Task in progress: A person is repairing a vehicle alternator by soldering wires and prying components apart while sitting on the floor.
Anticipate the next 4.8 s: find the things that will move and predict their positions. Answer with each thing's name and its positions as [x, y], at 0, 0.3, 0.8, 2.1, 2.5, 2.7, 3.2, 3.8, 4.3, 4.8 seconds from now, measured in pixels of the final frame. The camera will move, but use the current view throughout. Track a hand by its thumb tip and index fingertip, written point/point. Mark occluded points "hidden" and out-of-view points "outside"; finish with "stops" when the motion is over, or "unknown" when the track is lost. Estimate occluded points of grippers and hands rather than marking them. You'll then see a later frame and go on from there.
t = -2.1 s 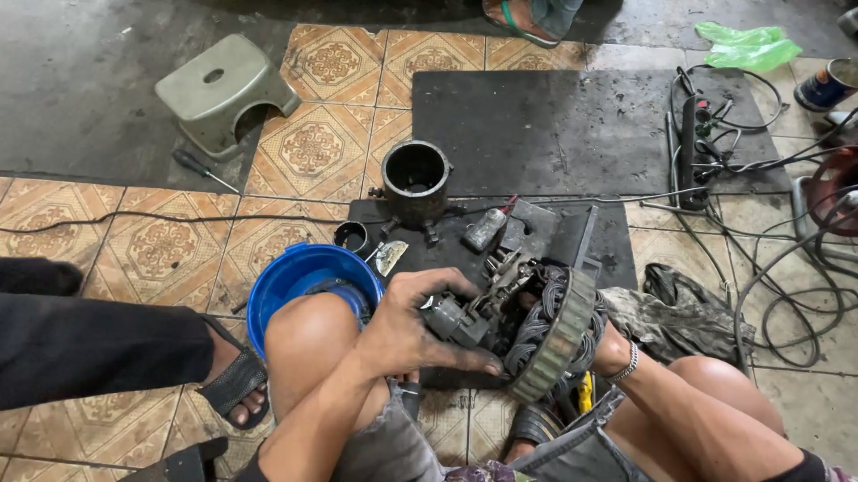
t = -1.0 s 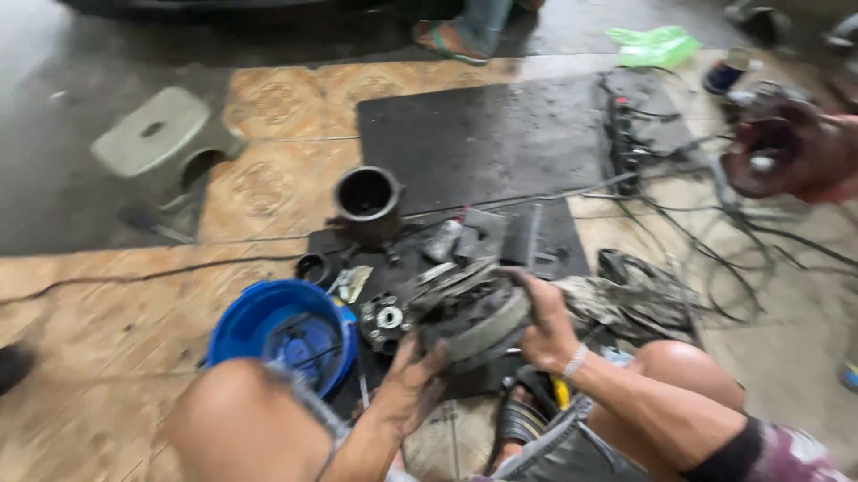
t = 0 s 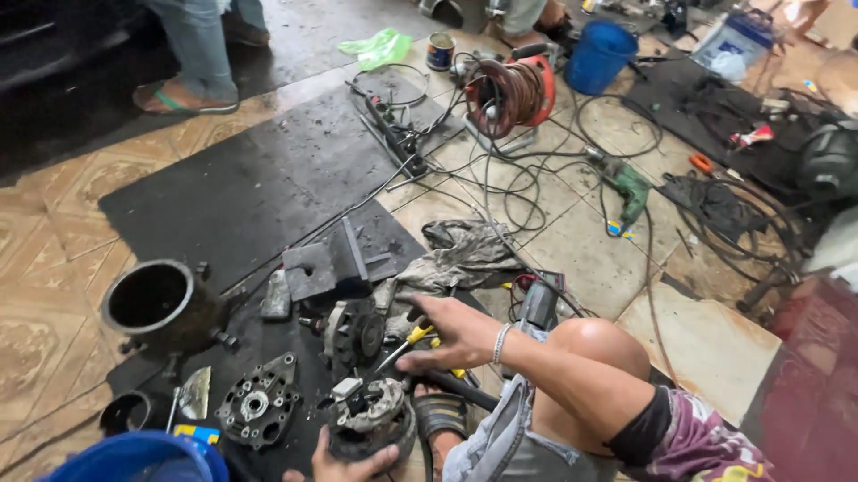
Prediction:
alternator stator with rectifier ring: [373, 423] [375, 415] [382, 410] [353, 401] stops
voltage regulator and brush holder: [349, 392] [358, 392] [388, 384] [340, 379] [343, 373] [341, 375] [346, 370] [344, 366] [344, 369] [343, 373]
left hand: [392, 457]/[356, 418] [395, 451]/[345, 412] [385, 456]/[356, 390] [324, 410]/[322, 391] [314, 394]/[311, 381] [317, 403]/[310, 393] [324, 404]/[320, 396] [325, 401]/[321, 396] [328, 399]/[320, 392] [312, 373]/[321, 381]
right hand: [404, 371]/[400, 299] [410, 389]/[391, 326] [417, 417]/[383, 357] [376, 391]/[369, 371] [375, 378]/[371, 353] [368, 373]/[366, 350] [356, 380]/[354, 357] [354, 373]/[352, 353] [354, 376]/[350, 354] [353, 383]/[350, 360]

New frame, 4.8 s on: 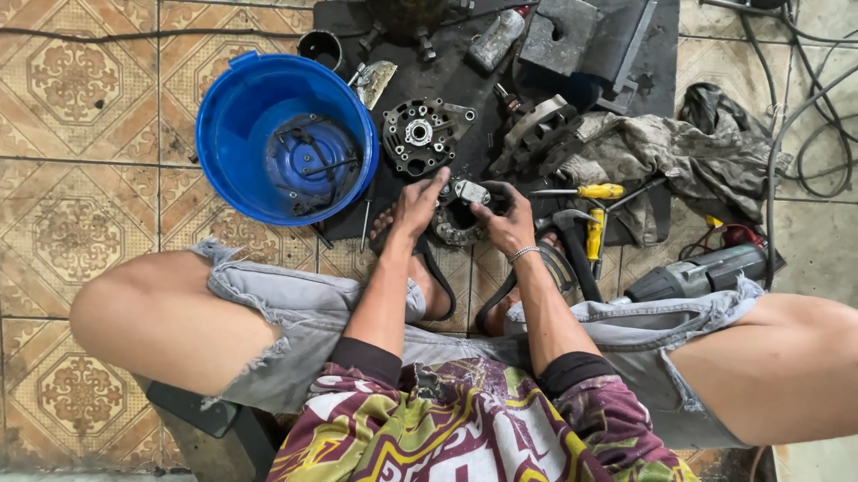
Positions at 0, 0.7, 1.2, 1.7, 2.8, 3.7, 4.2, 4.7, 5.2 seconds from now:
alternator stator with rectifier ring: [459, 218] [460, 219] [462, 219] [459, 221] [474, 233] hidden hidden hidden [487, 142]
voltage regulator and brush holder: [468, 193] [472, 193] [474, 192] [469, 195] [497, 210] hidden hidden hidden [504, 112]
blue-handled soldering iron: hidden hidden [774, 64] [774, 64] [774, 64] [774, 64] [714, 87] [774, 137] [668, 193]
left hand: [445, 171]/[443, 183] [458, 173]/[448, 177] [458, 175]/[450, 180] [449, 178]/[450, 185] [477, 183]/[467, 187] unknown
right hand: [471, 209]/[482, 185] [470, 210]/[481, 185] [470, 209]/[479, 186] [470, 212]/[480, 190] [498, 224]/[523, 209] [771, 158]/[767, 158] [721, 107]/[727, 95] [746, 193]/[750, 184] [679, 223]/[665, 232]

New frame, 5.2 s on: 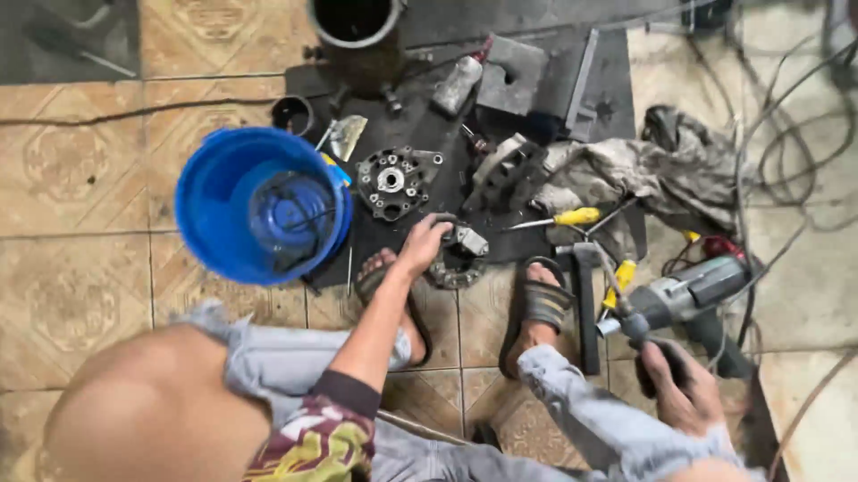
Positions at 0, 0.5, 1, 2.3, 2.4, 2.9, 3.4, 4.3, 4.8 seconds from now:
alternator stator with rectifier ring: [456, 262] [462, 303] stops
voltage regulator and brush holder: [466, 240] [473, 283] stops
blue-handled soldering iron: [637, 328] [544, 342] [522, 360] [610, 352] [626, 349] [668, 341] [684, 349] [580, 324] [513, 307]
red spool of solder wire: hidden hidden hidden [727, 119] [727, 119] [692, 160] hidden hidden [343, 332]
left hand: [447, 223]/[454, 218] [389, 243]/[384, 227] [414, 312]/[406, 307] [474, 242]/[463, 231] [497, 246]/[489, 236] [627, 189]/[644, 171] [635, 198]/[654, 185] [350, 367]/[350, 346] [372, 295]/[351, 271]
right hand: [656, 350]/[645, 356] [558, 353]/[558, 338] [540, 375]/[543, 370] [611, 379]/[596, 373] [621, 379]/[607, 372] [653, 370]/[638, 361] [667, 380]/[653, 370] [599, 342]/[595, 336] [546, 321]/[547, 322]

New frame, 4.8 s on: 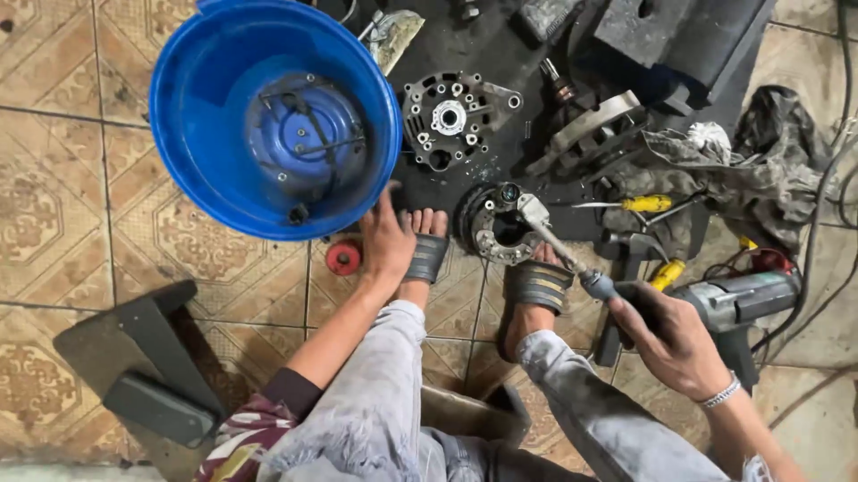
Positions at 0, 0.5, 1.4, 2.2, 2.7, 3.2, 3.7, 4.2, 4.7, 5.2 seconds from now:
alternator stator with rectifier ring: [501, 226] [501, 226] [509, 242] stops
voltage regulator and brush holder: [527, 208] [527, 208] [533, 225] [530, 219] stops
blue-handled soldering iron: [598, 285] [599, 274] [611, 270] [560, 285] [555, 282] [557, 283] [554, 282] stops
left hand: [408, 214]/[394, 180] [414, 240]/[409, 232] [483, 248]/[481, 243] [476, 223]/[477, 230] stops
right hand: [617, 305]/[611, 306] [611, 292]/[595, 293] [627, 283]/[604, 287] [570, 300]/[571, 296] [562, 296]/[564, 290] [563, 299]/[567, 294] [561, 298]/[566, 292] [558, 300]/[567, 289] stops

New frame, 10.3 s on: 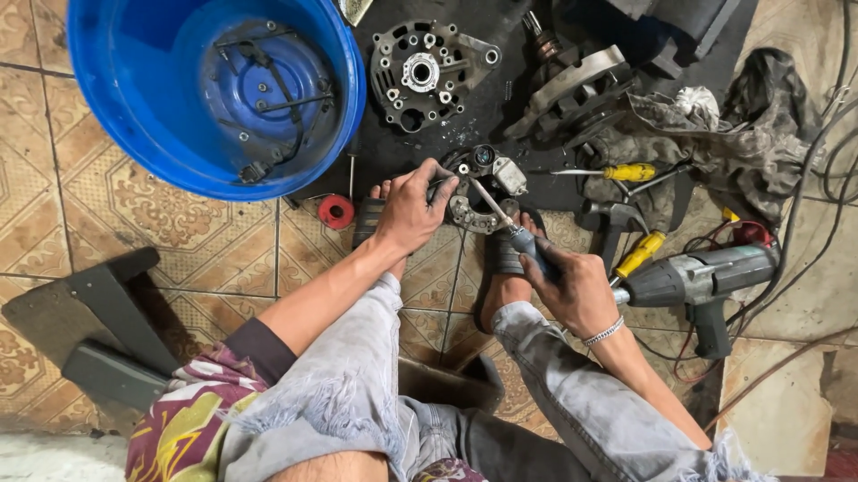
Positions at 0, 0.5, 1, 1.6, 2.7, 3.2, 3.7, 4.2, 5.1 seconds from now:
voltage regulator and brush holder: [504, 173] [504, 173] [504, 173] [509, 175] [516, 161] [527, 117] [531, 120] [551, 124] [549, 141]
blue-handled soldering iron: [523, 240] [520, 242] [523, 240] [524, 242] [528, 243] [562, 256] [589, 271] [598, 267] [603, 262]
left hand: [453, 180]/[449, 180] [451, 178]/[446, 180] [479, 136]/[477, 118] [503, 176]/[498, 156] [502, 155]/[491, 139] [513, 124]/[497, 119] [512, 109]/[497, 118] [514, 103]/[515, 127] [503, 152]/[524, 144]
right hand: [524, 264]/[532, 243] [521, 264]/[528, 248] [526, 268]/[535, 245] [526, 268]/[535, 247] [533, 268]/[540, 253] [568, 283]/[573, 266] [591, 292]/[592, 278] [601, 290]/[597, 280] [605, 284]/[598, 284]

